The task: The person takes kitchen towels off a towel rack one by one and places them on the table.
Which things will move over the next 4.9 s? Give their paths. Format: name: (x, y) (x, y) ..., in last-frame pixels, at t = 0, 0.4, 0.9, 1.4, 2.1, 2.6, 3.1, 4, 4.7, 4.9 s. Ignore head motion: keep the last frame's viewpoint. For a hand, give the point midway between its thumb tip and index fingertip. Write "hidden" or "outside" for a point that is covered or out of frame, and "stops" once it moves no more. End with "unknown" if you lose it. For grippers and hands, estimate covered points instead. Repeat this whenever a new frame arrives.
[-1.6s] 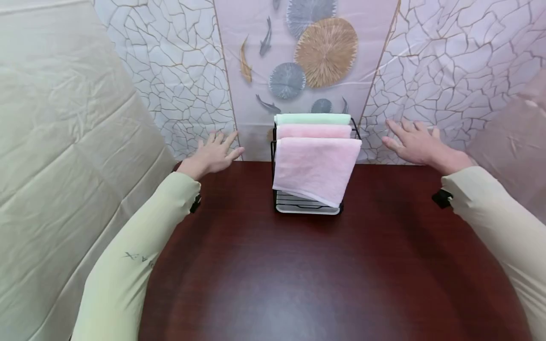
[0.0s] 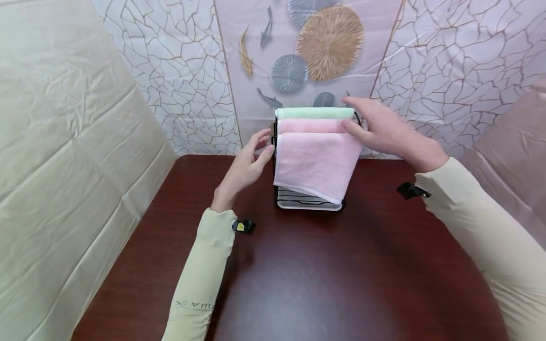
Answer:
pink towel: (317, 164) (317, 164) (317, 164) (314, 164) (323, 130) (333, 106) (354, 78) (406, 86) (386, 129) (379, 139)
right hand: (346, 113) (337, 122) (328, 144) (325, 139) (343, 103) (363, 74) (393, 48) (459, 50) (419, 106) (410, 118)

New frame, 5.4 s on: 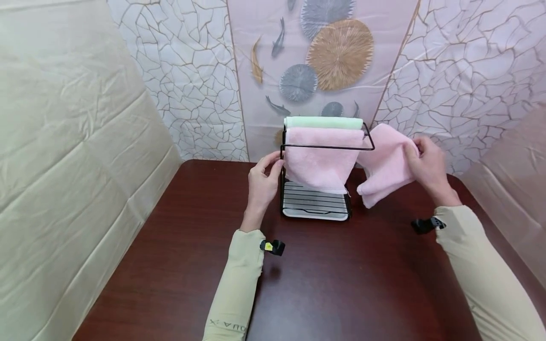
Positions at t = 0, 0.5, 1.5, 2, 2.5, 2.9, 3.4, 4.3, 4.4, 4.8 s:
pink towel: (387, 163) (408, 176) (419, 207) stops
right hand: (411, 145) (429, 158) (453, 168) (432, 144) (406, 129) (378, 120) (344, 124) (324, 131) stops

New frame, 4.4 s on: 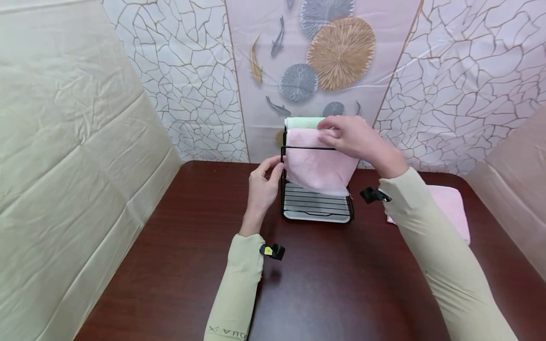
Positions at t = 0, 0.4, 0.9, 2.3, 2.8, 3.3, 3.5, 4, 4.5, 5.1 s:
pink towel with loop: (321, 161) (322, 161) (320, 157) (336, 117) (366, 99) (402, 105) (416, 109) (437, 146) (424, 182) (419, 210)
right hand: (324, 134) (324, 136) (325, 129) (370, 88) (407, 72) (451, 68) (472, 70) (490, 107) (468, 148) (455, 186)

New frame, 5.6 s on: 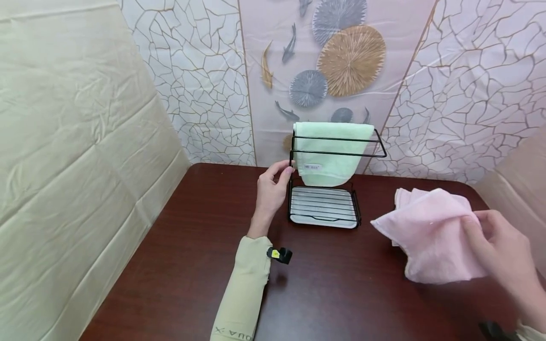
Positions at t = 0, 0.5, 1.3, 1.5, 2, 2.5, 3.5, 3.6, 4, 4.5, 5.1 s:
pink towel with loop: (433, 235) (450, 249) (457, 266) (464, 283) stops
right hand: (472, 219) (491, 235) unknown

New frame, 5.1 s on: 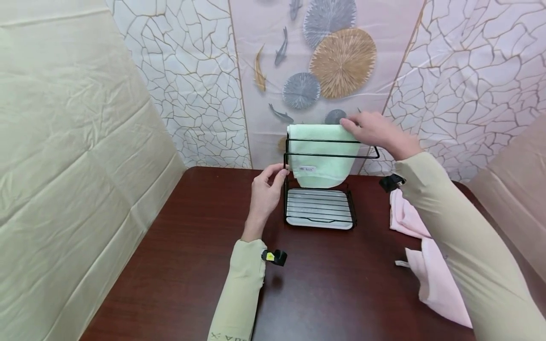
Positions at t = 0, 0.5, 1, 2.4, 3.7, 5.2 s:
light green towel: (323, 154) (323, 154) (323, 151) (332, 114) (374, 121) (339, 228)
right hand: (347, 127) (348, 133) (349, 129) (365, 86) (432, 80) (384, 219)

